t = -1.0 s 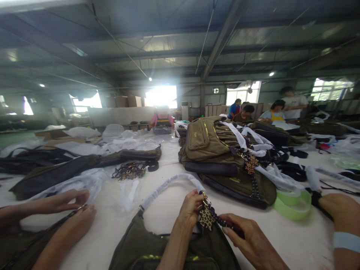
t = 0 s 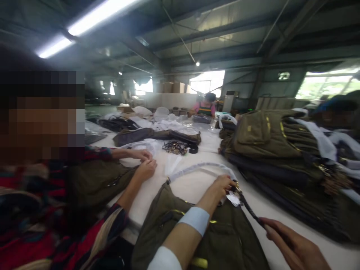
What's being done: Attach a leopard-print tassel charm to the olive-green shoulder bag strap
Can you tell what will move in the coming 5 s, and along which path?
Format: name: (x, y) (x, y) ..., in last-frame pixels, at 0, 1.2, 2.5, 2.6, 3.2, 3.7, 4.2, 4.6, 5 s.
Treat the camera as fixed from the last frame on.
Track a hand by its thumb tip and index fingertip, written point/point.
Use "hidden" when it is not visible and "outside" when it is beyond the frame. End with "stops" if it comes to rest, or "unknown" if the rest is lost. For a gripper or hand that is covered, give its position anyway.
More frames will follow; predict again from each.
leopard-print tassel charm: (235, 197) (247, 198) (249, 202) (248, 199) (248, 202) (249, 204) stops
olive-green shoulder bag with wrapped strap: (197, 236) (203, 218) stops
left hand: (240, 186)/(235, 179) (242, 184)/(239, 181) stops
right hand: (267, 237)/(259, 228) (247, 193)/(243, 190) (253, 196)/(248, 198) (254, 194)/(247, 192) (247, 192)/(243, 191) (244, 194)/(242, 192) (240, 194)/(238, 191) (243, 194)/(237, 189) (243, 193)/(238, 188)

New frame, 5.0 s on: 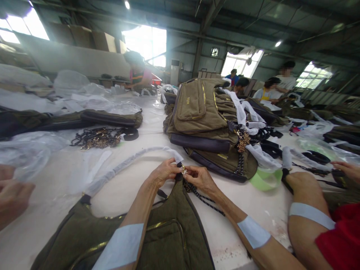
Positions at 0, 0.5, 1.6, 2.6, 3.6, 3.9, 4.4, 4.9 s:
left hand: (184, 170)/(181, 163) (184, 169)/(181, 160) (184, 172)/(183, 168) (183, 168)/(179, 165) (185, 169)/(184, 172) stops

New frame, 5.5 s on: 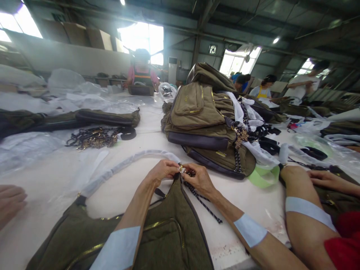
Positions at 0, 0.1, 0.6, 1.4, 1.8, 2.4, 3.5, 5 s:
left hand: (182, 170)/(181, 170) (182, 171)/(181, 170) (183, 174)/(184, 172) (184, 175)/(183, 171) (185, 174)/(184, 171) (186, 174)/(185, 172) (189, 174)/(186, 172) (186, 172)/(185, 171)
right hand: (183, 174)/(180, 168) (183, 172)/(180, 168) (185, 168)/(184, 171) (184, 169)/(186, 175) (185, 170)/(186, 176) (185, 172)/(189, 176) (188, 170)/(190, 174) (188, 175)/(186, 175)

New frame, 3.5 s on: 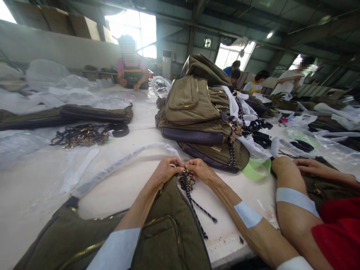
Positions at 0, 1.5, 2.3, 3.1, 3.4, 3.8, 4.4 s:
leopard-print tassel charm: (187, 180) (184, 180) (186, 176) (186, 174) stops
left hand: (184, 170)/(182, 168) (181, 168)/(180, 168) (181, 166)/(179, 164) (179, 167)/(181, 166) (180, 167)/(181, 165) (180, 165)/(184, 163) (181, 164)/(180, 161)
right hand: (183, 166)/(185, 170) (184, 171)/(182, 171) (183, 169)/(177, 163) (182, 167)/(178, 166) (184, 166)/(178, 165) (185, 166)/(178, 165) (185, 164)/(179, 161)

